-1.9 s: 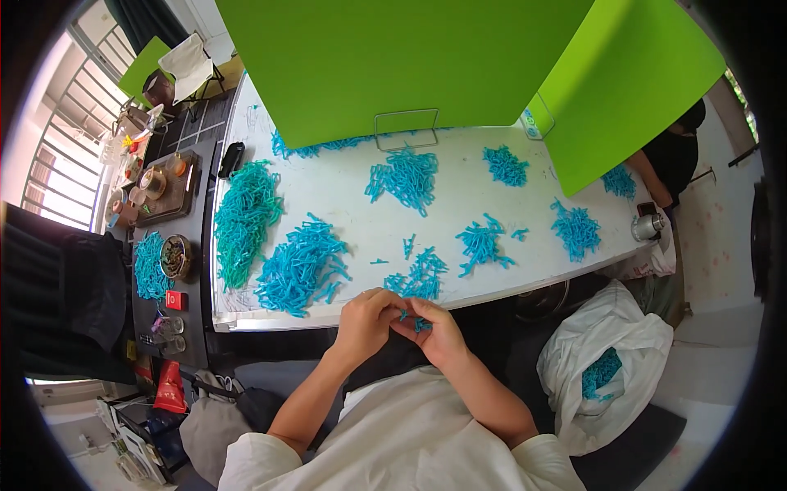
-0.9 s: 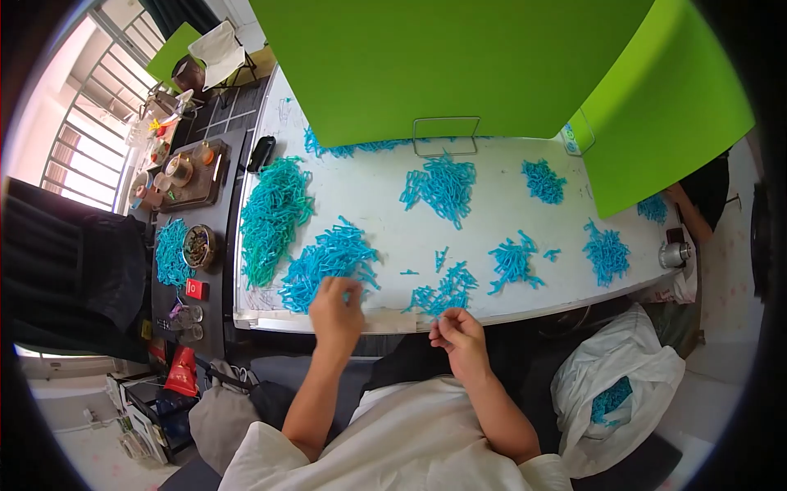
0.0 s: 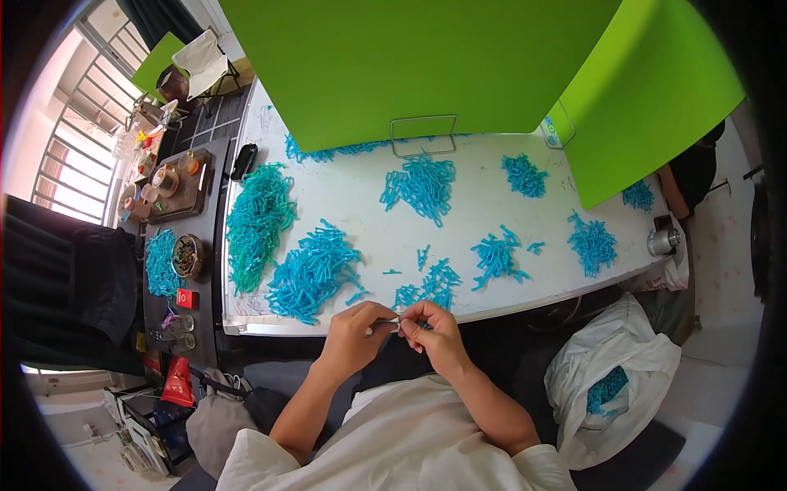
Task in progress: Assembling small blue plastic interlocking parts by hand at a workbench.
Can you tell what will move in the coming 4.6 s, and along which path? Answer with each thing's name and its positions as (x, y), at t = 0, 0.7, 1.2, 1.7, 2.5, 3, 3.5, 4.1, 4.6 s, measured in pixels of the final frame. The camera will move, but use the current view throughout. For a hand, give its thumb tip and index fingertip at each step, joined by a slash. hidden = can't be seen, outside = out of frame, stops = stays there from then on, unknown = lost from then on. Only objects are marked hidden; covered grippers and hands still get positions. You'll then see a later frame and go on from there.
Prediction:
blue plastic stick: (381, 324) (405, 324) (424, 323) (479, 267) hidden hidden hidden hidden hidden
blue plastic stick: (357, 297) (357, 297) (357, 297) (357, 297) (357, 297) (365, 302) (389, 319) (406, 320) (408, 324)
left hand: (392, 329)/(392, 318) (401, 321)/(401, 320) (425, 318)/(420, 323) (477, 273)/(475, 268) (405, 323)/(405, 317) (362, 307)/(360, 301) (396, 325)/(396, 320) (401, 317)/(405, 316) (402, 319)/(405, 319)
right hand: (405, 321)/(405, 321) (415, 329)/(419, 329) (426, 327)/(435, 324) (501, 298)/(483, 297) (419, 330)/(421, 326) (414, 323)/(409, 317) (420, 320)/(413, 318) (415, 328)/(418, 329) (415, 327)/(418, 329)

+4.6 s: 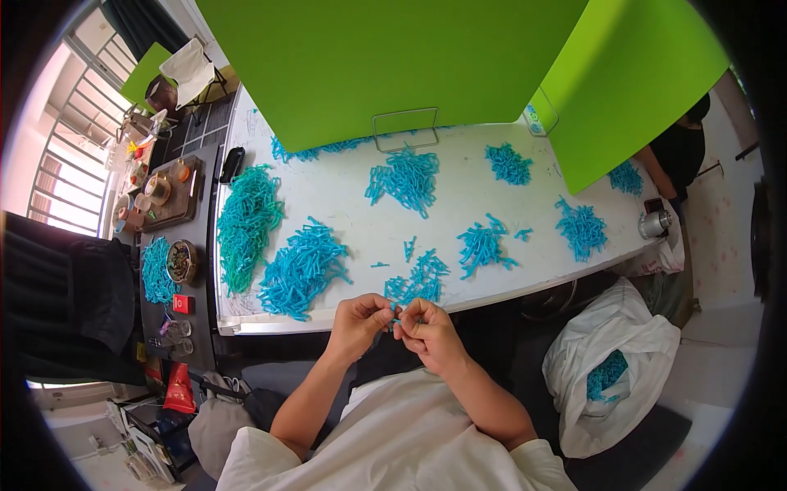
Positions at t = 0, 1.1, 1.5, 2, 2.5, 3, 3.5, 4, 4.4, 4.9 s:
handful of small blue plastic clips: hidden (466, 316) (467, 311) (435, 318) (426, 325) hidden hidden hidden hidden (483, 322)
blue plastic stick: (396, 314) (449, 268) (499, 283) stops
blue plastic stick: hidden hidden hidden hidden hidden hidden (380, 290) (399, 313) (414, 309) (461, 270)
left hand: (391, 311)/(394, 310) (448, 273)/(443, 272) (451, 300)/(455, 291) (421, 314)/(422, 307) (405, 308)/(406, 304) (340, 279)/(344, 274) (386, 295)/(381, 292) (393, 301)/(393, 303) (413, 302)/(410, 306) (469, 275)/(468, 269)
right hand: (403, 317)/(407, 319) (466, 294)/(457, 297) (496, 285)/(462, 286) (450, 289)/(421, 291) (429, 296)/(411, 301) (417, 304)/(411, 307) (408, 308)/(406, 304) (408, 313)/(414, 313) (416, 310)/(423, 309) (510, 291)/(475, 293)

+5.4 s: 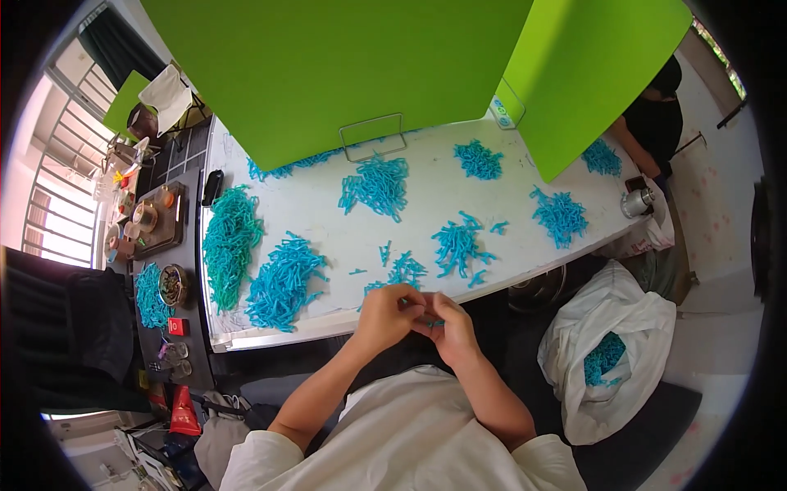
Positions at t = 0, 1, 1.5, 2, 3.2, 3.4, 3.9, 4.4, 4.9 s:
blue plastic stick: hidden (332, 270) (383, 312) (388, 314) hidden hidden hidden hidden hidden
left hand: (419, 311)/(422, 304) (337, 275)/(331, 274) (377, 300)/(379, 303) (386, 307)/(386, 308) (415, 301)/(415, 297) (398, 306)/(397, 302) (338, 301)/(334, 296) (384, 322)/(381, 312) (387, 313)/(388, 306)
right hand: (440, 293)/(418, 296) (401, 317)/(398, 315) (391, 312)/(393, 310) (391, 317)/(398, 315) (446, 286)/(428, 288) (410, 302)/(411, 298) (398, 309)/(398, 309) (388, 314)/(391, 313) (398, 315)/(399, 313)

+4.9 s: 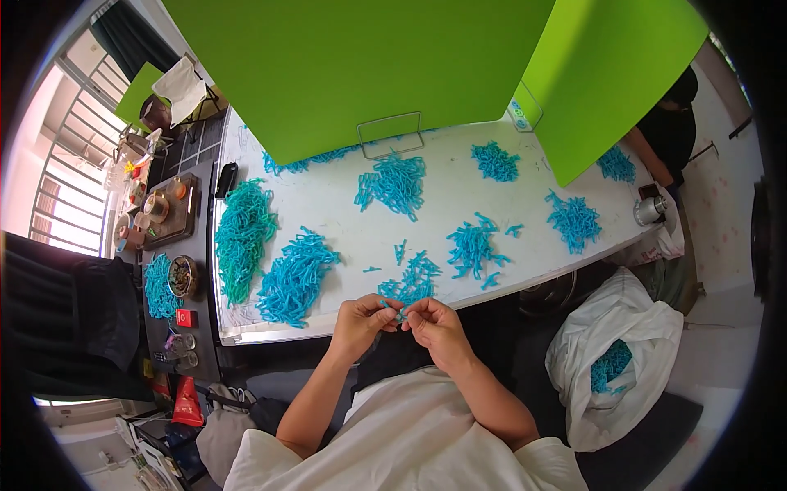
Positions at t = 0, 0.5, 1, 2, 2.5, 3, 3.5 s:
blue plastic stick: (393, 311) (400, 318) (413, 317) hidden hidden hidden hidden
left hand: (398, 312)/(399, 305) (395, 307)/(392, 313) (414, 311)/(407, 316) (449, 314)/(452, 307) (378, 312)/(381, 308) (326, 263)/(327, 255) (304, 254)/(300, 249)
right hand: (410, 314)/(410, 313) (410, 313)/(412, 313) (415, 316)/(422, 315) (459, 290)/(446, 289) (426, 323)/(423, 317) (431, 320)/(426, 316) (420, 318)/(416, 316)

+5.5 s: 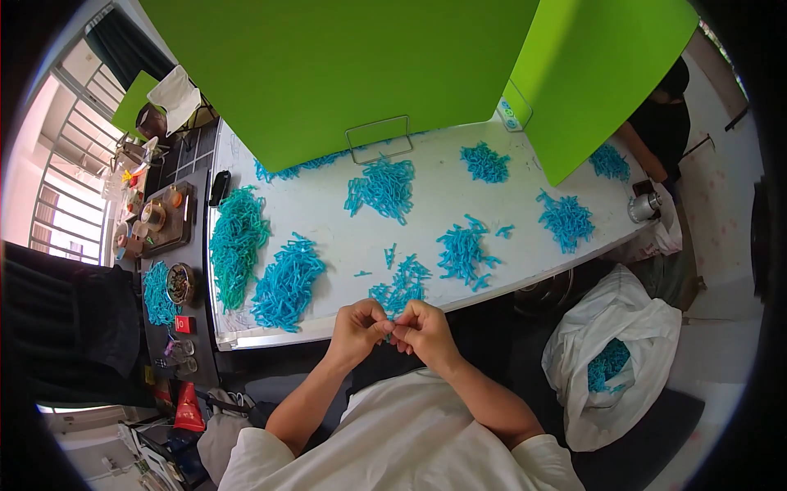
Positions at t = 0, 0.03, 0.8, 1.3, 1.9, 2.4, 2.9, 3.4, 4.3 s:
blue plastic stick: (391, 322) (392, 324) (427, 316) (419, 311) (409, 304) (406, 310) (403, 310) (389, 315) (417, 308)
bunch of blue plastic loops: (355, 195) (355, 195) (353, 188) (367, 231) stops
blue plastic loop: hidden hidden hidden hidden (370, 287) (387, 298) (399, 311) (381, 315) (410, 311)
left hand: (395, 321)/(385, 328) (396, 320)/(386, 328) (350, 192)/(350, 180) (357, 226)/(352, 222) (368, 270)/(375, 275) (379, 288)/(391, 287) (390, 318)/(398, 311) (389, 313)/(390, 311) (398, 316)/(400, 308)
right hand: (391, 329)/(400, 327) (392, 328)/(400, 325) (433, 319)/(424, 312) unknown

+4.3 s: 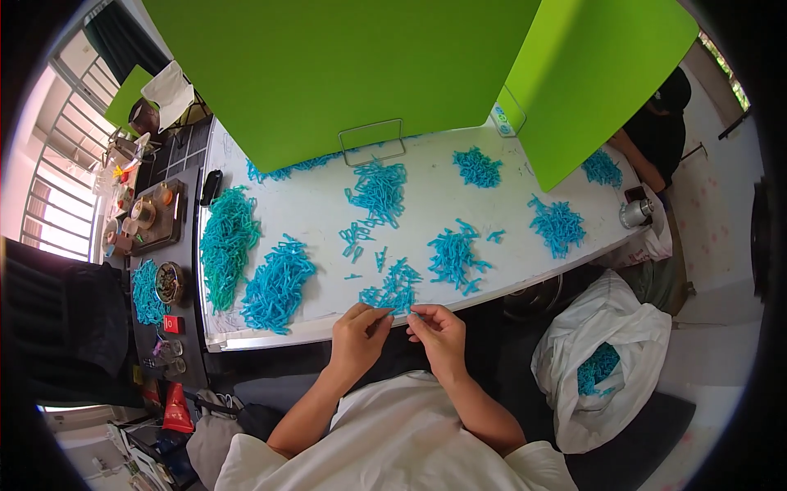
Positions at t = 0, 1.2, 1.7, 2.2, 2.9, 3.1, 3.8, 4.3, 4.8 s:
blue plastic stick: (409, 312) (495, 262) (499, 257) (504, 249) (504, 249) (504, 249) (504, 249) hidden hidden
blue plastic loop: (401, 314) (483, 264) hidden hidden hidden hidden hidden hidden hidden
blue plastic stick with clip: (496, 236) (496, 236) (496, 225) (403, 308) (396, 316) (396, 320) (464, 279) (505, 252) (505, 252)
blue plastic stick with clip: hidden hidden hidden hidden hidden hidden (486, 266) (479, 283) (416, 304)
blue plastic loop: hidden hidden hidden hidden hidden hidden hidden (358, 260) (395, 300)
left hand: (389, 320)/(390, 311) (392, 320)/(397, 306) (380, 309)/(376, 305) (381, 314)/(374, 303) (384, 318)/(375, 309) (388, 323)/(380, 314) (349, 275)/(345, 268) (361, 264)/(355, 261) (393, 302)/(388, 297)
right hand: (411, 317)/(412, 310) (503, 256)/(507, 256) (482, 231)/(490, 230) (402, 312)/(401, 306) (401, 317)/(398, 313) (401, 324)/(399, 319) (492, 267)/(494, 256) (481, 288)/(479, 273) (415, 309)/(414, 298)

